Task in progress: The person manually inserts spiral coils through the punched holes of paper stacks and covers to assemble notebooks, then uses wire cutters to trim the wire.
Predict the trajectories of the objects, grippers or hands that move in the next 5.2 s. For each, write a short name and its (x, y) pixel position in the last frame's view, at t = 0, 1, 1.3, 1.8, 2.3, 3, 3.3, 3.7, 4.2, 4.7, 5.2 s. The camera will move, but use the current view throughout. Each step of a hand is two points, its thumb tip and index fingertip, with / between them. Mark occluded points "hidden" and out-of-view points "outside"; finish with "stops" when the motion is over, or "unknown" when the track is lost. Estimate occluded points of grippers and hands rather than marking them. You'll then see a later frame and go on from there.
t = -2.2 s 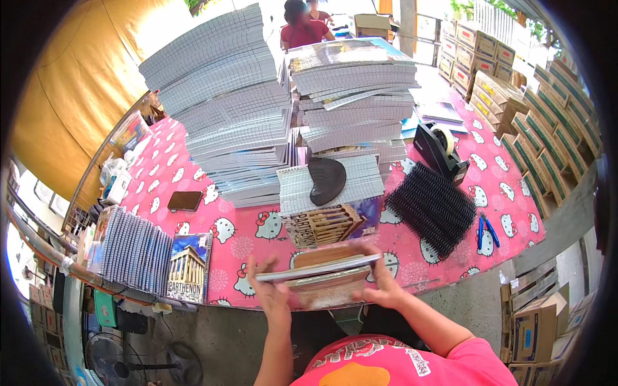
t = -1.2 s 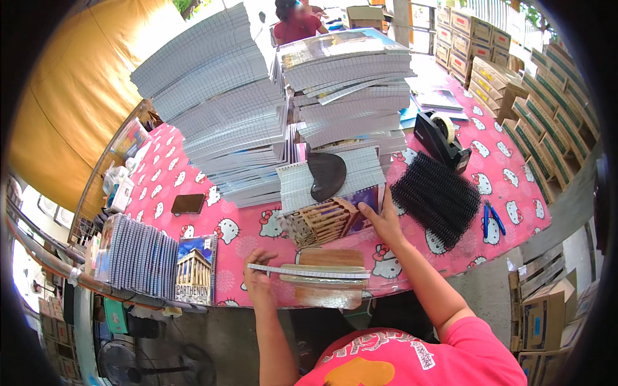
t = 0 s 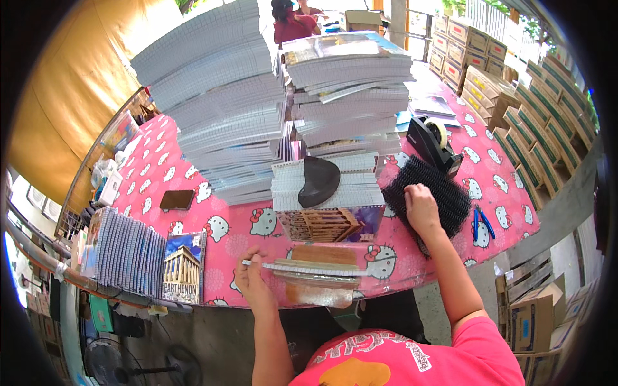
black rubber pad: (320, 180) (320, 180) (320, 180) (320, 180) (320, 180) (320, 180) (320, 180) (320, 180) (320, 180) (334, 195) (375, 262)
black spiral coil: hidden (388, 259) (387, 263) (387, 266) (389, 263) (396, 273) (393, 276) (390, 276) (396, 267) (395, 272) (401, 280)
left hand: (254, 256)/(252, 246) (356, 273)/(356, 256) (356, 272)/(353, 264) (355, 271)/(351, 265) (355, 267)/(351, 260) (361, 280)/(360, 270) (363, 279)/(362, 270) (361, 273)/(359, 264) (364, 274)/(358, 266) (359, 275)/(354, 265) (364, 275)/(361, 265)
right hand: (406, 194)/(407, 188) (380, 268)/(374, 257) (381, 269)/(373, 262) (380, 271)/(375, 266) (374, 269)/(364, 250) (393, 248)/(379, 228) (370, 245)/(375, 242) (359, 226)/(366, 217) (348, 212)/(351, 157) (343, 237)/(320, 185) (388, 262)/(363, 268)

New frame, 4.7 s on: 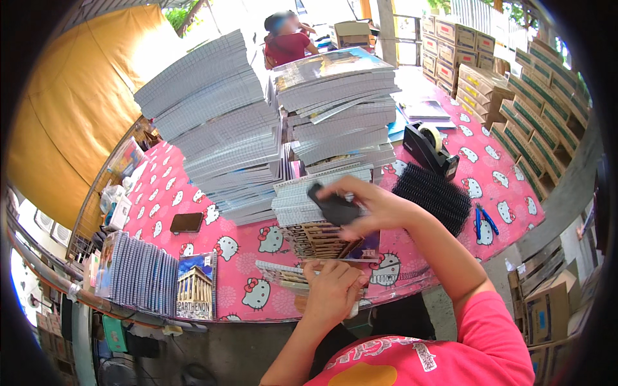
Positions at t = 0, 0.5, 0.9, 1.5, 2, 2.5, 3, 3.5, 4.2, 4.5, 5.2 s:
Parthenon-cover notebook: (304, 276) (309, 277) (310, 275) (309, 277) (316, 276) (314, 276) (312, 278) (316, 278) (317, 279) (319, 279) (322, 280)
black rubber pad: (336, 207) (382, 270) (390, 271) (367, 258) (375, 259) (372, 252) (371, 259) (374, 270) (384, 264) (394, 264) (365, 260)
black spiral coil: (401, 277) (407, 285) (413, 284) (406, 273) (409, 278) (406, 278) (409, 286) (405, 286) (402, 282) (392, 287) (378, 281)
left hand: (365, 282)/(361, 273) (370, 282)/(367, 273) (367, 281)/(366, 273) (368, 284)/(361, 271) (358, 286)/(337, 277) (363, 288)/(361, 274) (366, 291)/(360, 279) (347, 287)/(334, 276) (355, 292)/(347, 279) (356, 288)/(343, 262) (335, 284)/(316, 251)
right hand: (346, 247)/(323, 199) (394, 269)/(372, 276) (412, 262)/(377, 265) (386, 254)/(358, 259) (399, 253)/(369, 262) (395, 254)/(366, 252) (392, 259)/(366, 261) (396, 274)/(377, 265) (384, 272)/(380, 261) (387, 272)/(377, 258) (367, 266)/(353, 253)

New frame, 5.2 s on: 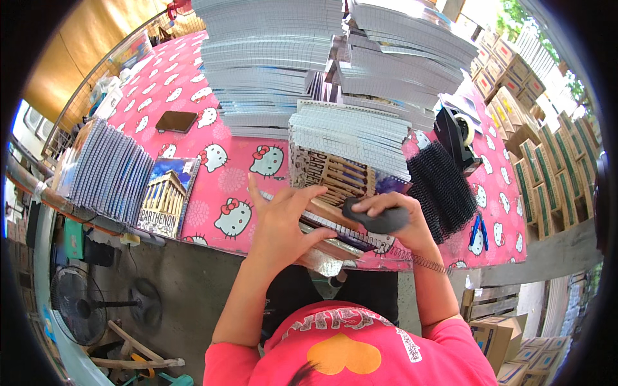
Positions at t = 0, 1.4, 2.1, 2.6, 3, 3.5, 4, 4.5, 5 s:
Parthenon-cover notebook: (319, 225) (313, 217) (313, 219) (314, 220) (316, 219) (322, 213) (317, 222) stops
black rubber pad: (379, 217) (337, 194) (317, 191) (308, 191) (314, 190) (314, 204) (315, 187) (308, 203) (329, 168)
black spiral coil: (381, 245) (348, 225) (344, 224) (338, 223) (330, 220) (339, 213) (332, 225) (336, 227) (339, 226)
left hand: (331, 234)/(324, 189) (289, 208)/(257, 172) (283, 205)/(258, 173) (279, 206)/(260, 175) (274, 202)/(259, 174) (278, 184)/(274, 166) (274, 206)/(266, 189) (274, 209)/(264, 192) (278, 216)/(276, 192)
right hand: (372, 224)/(365, 205) (346, 209)/(335, 195) (332, 200)/(318, 186) (319, 202)/(303, 185) (309, 198)/(299, 182) (331, 195)/(309, 182) (326, 193)/(300, 177) (314, 203)/(300, 191) (330, 187)/(313, 166)

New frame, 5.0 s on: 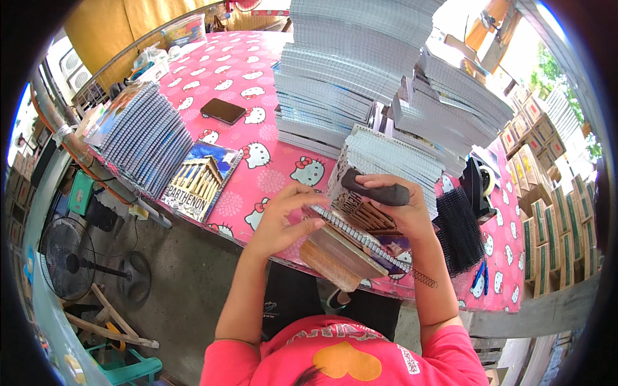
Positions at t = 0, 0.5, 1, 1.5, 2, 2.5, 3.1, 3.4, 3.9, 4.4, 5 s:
Parthenon-cover notebook: (357, 239) (365, 238) (358, 237) (360, 236) (358, 239) (353, 240) (354, 236) (355, 239) (356, 238) (371, 233) (371, 231)
black rubber pad: (377, 191) (402, 202) (350, 238) (411, 246) (387, 229) (349, 224) (342, 201) (346, 202) (346, 199) (398, 163) (398, 163)
black spiral coil: (373, 244) (379, 235) (372, 235) (364, 234) (377, 251) (371, 247) (366, 239) (366, 241) (362, 237) (378, 223) (374, 220)
left hand: (320, 224)/(323, 201) (332, 212)/(339, 198) (332, 219)/(341, 197) (335, 217)/(334, 210) (321, 219)/(322, 202) (311, 215)/(305, 197) (306, 213)/(303, 197) (304, 211)/(302, 195) (306, 209)/(306, 192) (352, 221)/(355, 202) (356, 223)/(354, 209)
right hand: (373, 208)/(364, 186) (410, 228)/(401, 194) (357, 274)/(355, 240) (413, 291)/(418, 244) (408, 240)/(388, 224) (373, 236)/(353, 216) (359, 212)/(346, 200) (362, 207)/(344, 197) (363, 207)/(352, 190) (366, 234)/(374, 209) (358, 228)/(368, 209)

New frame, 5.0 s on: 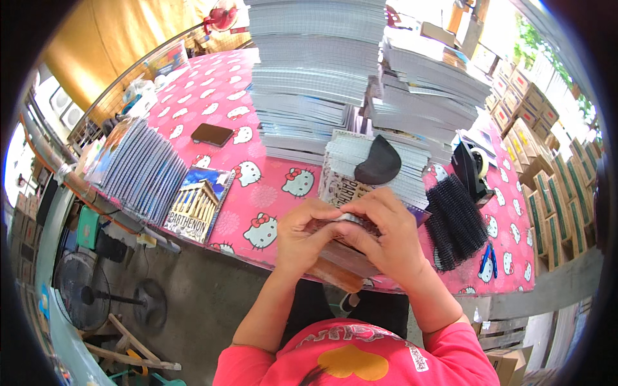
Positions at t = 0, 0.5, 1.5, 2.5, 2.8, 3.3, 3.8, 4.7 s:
Parthenon-cover notebook: (355, 232) (368, 237) (197, 199) (251, 199) stops
Parthenon-cover notebook: (367, 195) (367, 195) (367, 195) (393, 186) (389, 263) (364, 242) (364, 242) (357, 242)
black rubber pad: (379, 162) (379, 162) (379, 162) (512, 263) stops
black spiral coil: (359, 221) hidden hidden hidden hidden (226, 204) stops
black spiral coil: hidden hidden hidden hidden hidden hidden (462, 210) (418, 268)
left hand: (343, 226)/(338, 213) (359, 211)/(354, 199) (227, 203)/(215, 181) (337, 174)/(348, 162) (341, 236)/(359, 223) (305, 216)/(287, 175) (389, 271)/(369, 218) (385, 267)/(393, 259)
right hand: (342, 230)/(349, 211) (366, 220)/(366, 199) (378, 206)/(388, 172) (482, 240)/(497, 226) (390, 277)/(392, 261) (430, 224)/(437, 217) (459, 219)/(460, 205) (408, 271)/(410, 260)

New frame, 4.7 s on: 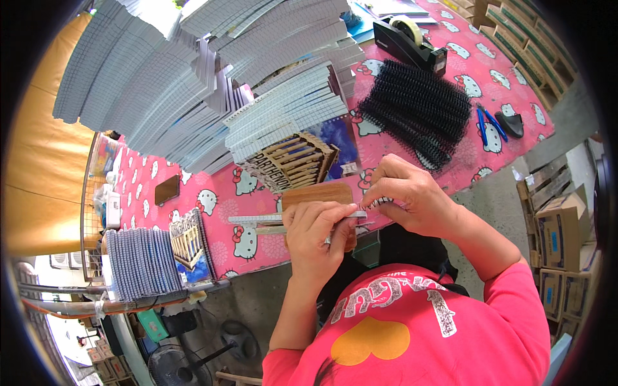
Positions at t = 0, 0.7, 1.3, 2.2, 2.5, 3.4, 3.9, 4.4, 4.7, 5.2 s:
Parthenon-cover notebook: (297, 218) (303, 217) (303, 218) (297, 215) (292, 216) (293, 221) (301, 217) (310, 210) stops
black rubber pad: (510, 124) (515, 122) (483, 99) (361, 178) (354, 177) (320, 196) (304, 191) (274, 202) (259, 215) (250, 219)
black spiral coil: (386, 202) (414, 202) (401, 213) (392, 207) (391, 205) (382, 209) (360, 207) (338, 208) (319, 212) (323, 212)
left hand: (350, 219)/(350, 209) (365, 217)/(356, 207) (350, 209)/(343, 212) (353, 214)/(343, 205) (360, 219)/(339, 197) (325, 221)/(298, 195) (295, 218)/(235, 199) (266, 217)/(244, 203) (258, 212)/(242, 200) (258, 216)/(247, 202)
right hand: (377, 210)/(368, 200) (496, 107)/(514, 95) (472, 109)/(468, 99) (364, 181)/(348, 178) (363, 172)/(349, 179) (335, 200)/(331, 190) (318, 190)/(322, 185) (304, 187)/(299, 187) (295, 184)/(285, 194) (275, 201)/(270, 193)

